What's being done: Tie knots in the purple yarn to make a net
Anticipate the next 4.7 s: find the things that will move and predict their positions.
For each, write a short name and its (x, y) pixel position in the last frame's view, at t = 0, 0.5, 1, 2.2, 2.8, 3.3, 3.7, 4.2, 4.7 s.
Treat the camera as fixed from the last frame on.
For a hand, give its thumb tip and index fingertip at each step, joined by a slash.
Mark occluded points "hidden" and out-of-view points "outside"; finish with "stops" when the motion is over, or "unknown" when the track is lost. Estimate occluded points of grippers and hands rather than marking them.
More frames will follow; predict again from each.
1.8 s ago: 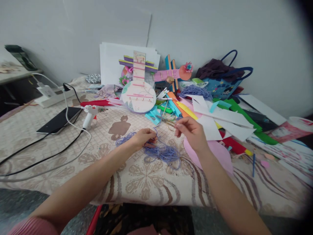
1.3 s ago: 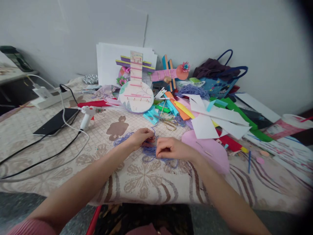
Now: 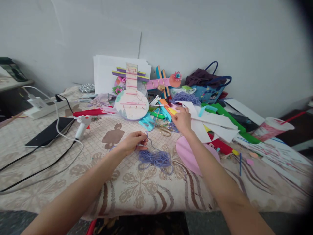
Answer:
purple yarn bundle: (146, 157) (146, 157) (146, 156) (182, 149) (166, 166) stops
left hand: (149, 136)/(146, 138) (147, 133)/(143, 135) (146, 132)/(142, 133) (145, 131)/(142, 133) (147, 133)/(144, 134) (150, 135)/(146, 137) stops
right hand: (172, 117)/(172, 115) (157, 147)/(155, 148) (152, 152)/(147, 152) (179, 145)/(179, 146) (162, 151)/(160, 148) (158, 143)/(153, 136) (156, 132)/(153, 133) (150, 137)/(151, 140) (150, 137)/(151, 141)

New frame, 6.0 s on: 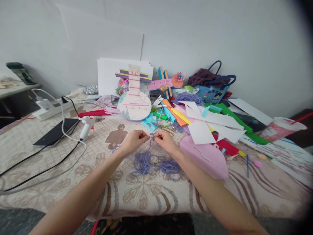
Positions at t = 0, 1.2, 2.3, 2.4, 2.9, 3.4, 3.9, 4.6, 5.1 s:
purple yarn bundle: (116, 149) (127, 148) (147, 172) stops
left hand: (150, 137)/(147, 141) (130, 152)/(131, 151) (143, 145)/(144, 141) (146, 136)/(146, 137) (149, 140)/(148, 141) (149, 142)/(148, 142) (149, 140)/(147, 142) (149, 137)/(147, 140) (147, 135)/(144, 137)
right hand: (155, 140)/(156, 141) (152, 137)/(154, 139) (150, 138)/(151, 141) (150, 138)/(152, 141) (151, 141)/(151, 143) (153, 143)/(151, 144) (154, 141)/(151, 142) (148, 149)/(145, 151) (174, 165)/(169, 162)

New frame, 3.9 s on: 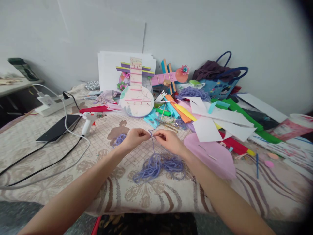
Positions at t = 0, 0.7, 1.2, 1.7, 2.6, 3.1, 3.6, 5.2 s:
purple yarn bundle: (173, 165) (173, 165) (171, 163) (128, 155) (124, 165) (133, 163) stops
right hand: (157, 138)/(154, 139) (150, 147)/(148, 148) (178, 164)/(172, 160) (139, 150)/(135, 143) (134, 165)/(130, 170) (130, 165)/(126, 164) outside/(70, 216) (149, 145)/(146, 145)

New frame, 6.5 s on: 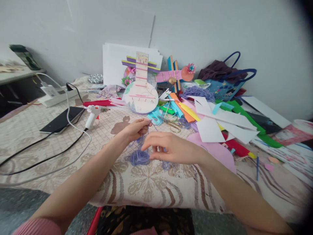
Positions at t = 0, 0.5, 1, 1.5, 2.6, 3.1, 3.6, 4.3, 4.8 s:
purple yarn bundle: (167, 164) (167, 164) (167, 164) (167, 164) (167, 164) (167, 164) (168, 157) (172, 154) (172, 154)
left hand: (153, 122)/(150, 124) (153, 122)/(149, 124) (155, 123)/(153, 127) (158, 128)/(156, 133) (159, 128)/(157, 133) (158, 126)/(155, 130) (157, 124)/(154, 129) (158, 127)/(154, 129) (159, 130)/(157, 132)
right hand: (150, 156)/(145, 154) (145, 154)/(139, 152) (145, 163)/(143, 165) (148, 158)/(145, 161) (162, 144)/(162, 148) (147, 169)/(141, 156) (165, 157)/(163, 154) (159, 130)/(159, 131) (160, 131)/(160, 135)

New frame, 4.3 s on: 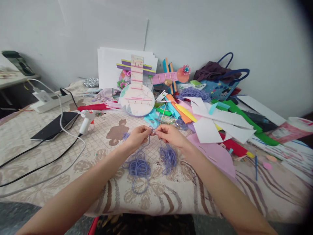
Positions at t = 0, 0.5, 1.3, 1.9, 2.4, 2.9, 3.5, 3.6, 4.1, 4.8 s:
purple yarn bundle: (139, 168) (139, 168) (139, 168) (139, 168) (139, 168) (139, 168) (139, 168) (140, 167) (131, 154) (131, 154)
purple yarn bundle: (127, 136) (127, 136) (127, 136) (127, 136) (130, 138) (133, 139) (159, 175) stops
left hand: (155, 130)/(151, 132) (156, 133)/(154, 135) (154, 134)/(153, 135) (153, 135)/(153, 137) (151, 134)/(152, 132) (132, 137)/(133, 134) (141, 168)/(146, 154) (139, 167)/(143, 159) (148, 136)/(148, 133) (154, 136)/(153, 137)

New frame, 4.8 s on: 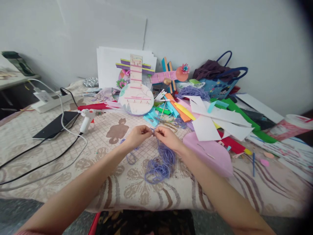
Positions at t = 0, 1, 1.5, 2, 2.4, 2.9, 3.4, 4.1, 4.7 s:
purple yarn bundle: (167, 155) (167, 155) (167, 155) (167, 155) (166, 153) (168, 125) (139, 162) stops
purple yarn bundle: (157, 171) (157, 171) (157, 171) (157, 171) (157, 171) (157, 171) (157, 166) (172, 167) (172, 167)
right hand: (155, 134)/(155, 136) (157, 137)/(155, 138) (157, 139)/(155, 141) (152, 146)/(151, 149) (171, 156)/(167, 146) (171, 129)/(173, 127) (166, 166)/(162, 163) (157, 138)/(155, 138) (158, 138)/(158, 140)

